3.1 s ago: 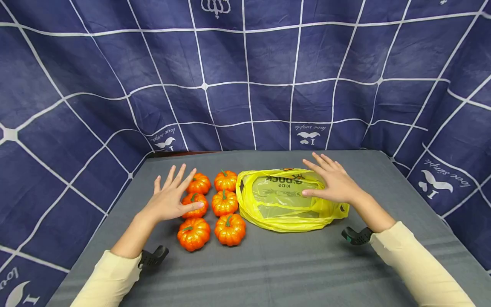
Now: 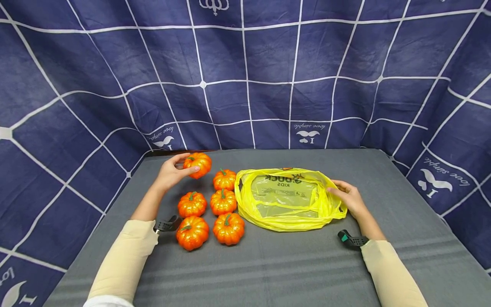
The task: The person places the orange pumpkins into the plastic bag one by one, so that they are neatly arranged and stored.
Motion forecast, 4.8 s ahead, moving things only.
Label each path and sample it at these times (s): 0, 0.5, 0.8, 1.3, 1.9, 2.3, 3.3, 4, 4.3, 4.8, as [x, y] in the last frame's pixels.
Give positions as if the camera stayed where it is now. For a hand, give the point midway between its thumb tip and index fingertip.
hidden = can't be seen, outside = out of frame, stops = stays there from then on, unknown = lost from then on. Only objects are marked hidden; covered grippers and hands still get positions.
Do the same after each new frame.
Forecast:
small orange pumpkin: [198, 165] [218, 164] [229, 163] [245, 163] [271, 170] [292, 175] [311, 184] stops
left hand: [188, 161] [211, 160] [222, 158] [239, 158] [267, 165] [290, 172] [309, 181] stops

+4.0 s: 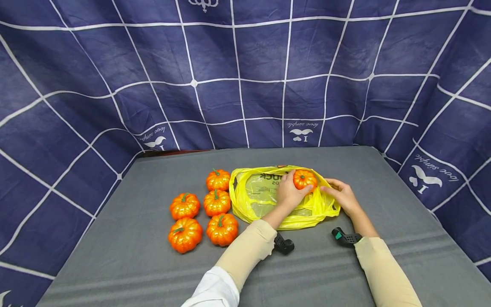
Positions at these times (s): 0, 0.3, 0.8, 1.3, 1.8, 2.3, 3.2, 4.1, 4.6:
left hand: [303, 179] [302, 179] [304, 177] [297, 170] [267, 150] [240, 150] [211, 167] [214, 179] [209, 171]

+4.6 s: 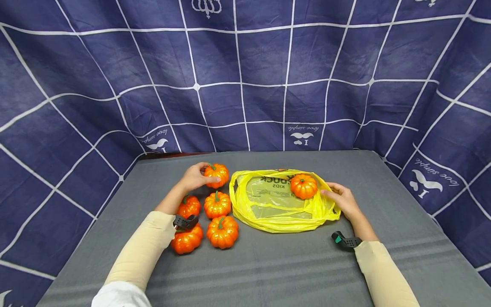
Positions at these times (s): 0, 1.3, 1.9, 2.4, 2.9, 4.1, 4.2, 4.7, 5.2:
small orange pumpkin: [216, 176] [235, 166] [253, 167] [266, 170] [276, 176] [282, 181] stops
left hand: [210, 173] [229, 164] [249, 165] [263, 167] [271, 171] [280, 180] stops

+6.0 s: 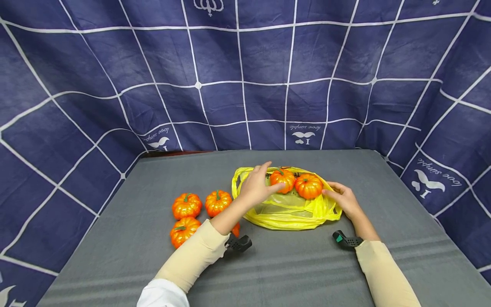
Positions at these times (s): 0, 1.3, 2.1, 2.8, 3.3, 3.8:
small orange pumpkin: [187, 206] [187, 206] [187, 206] [187, 205] [184, 202] [180, 192]
left hand: [276, 173] [217, 196] [176, 202] [178, 204] [176, 200] [171, 190]

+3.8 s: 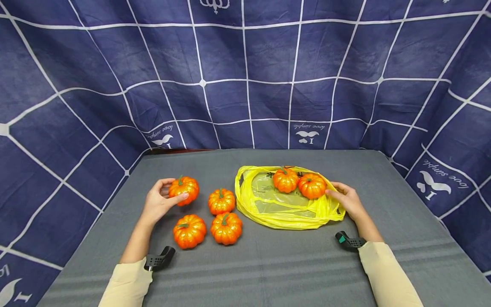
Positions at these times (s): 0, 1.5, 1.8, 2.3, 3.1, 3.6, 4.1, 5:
small orange pumpkin: [184, 190] [231, 180] [242, 176] [253, 172] [263, 170] [262, 175] [262, 178] [263, 179]
left hand: [174, 188] [225, 178] [236, 174] [248, 170] [261, 167] [259, 171] [258, 174] [258, 175]

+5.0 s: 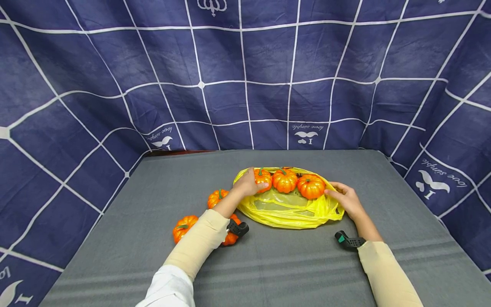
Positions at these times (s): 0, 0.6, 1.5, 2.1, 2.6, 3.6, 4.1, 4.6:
small orange pumpkin: [218, 200] [218, 200] [218, 200] [218, 200] [218, 200] [218, 201] [217, 199] [212, 189]
left hand: [257, 176] [258, 176] [250, 170] [224, 178] [215, 194] [215, 201] [213, 199] [209, 188]

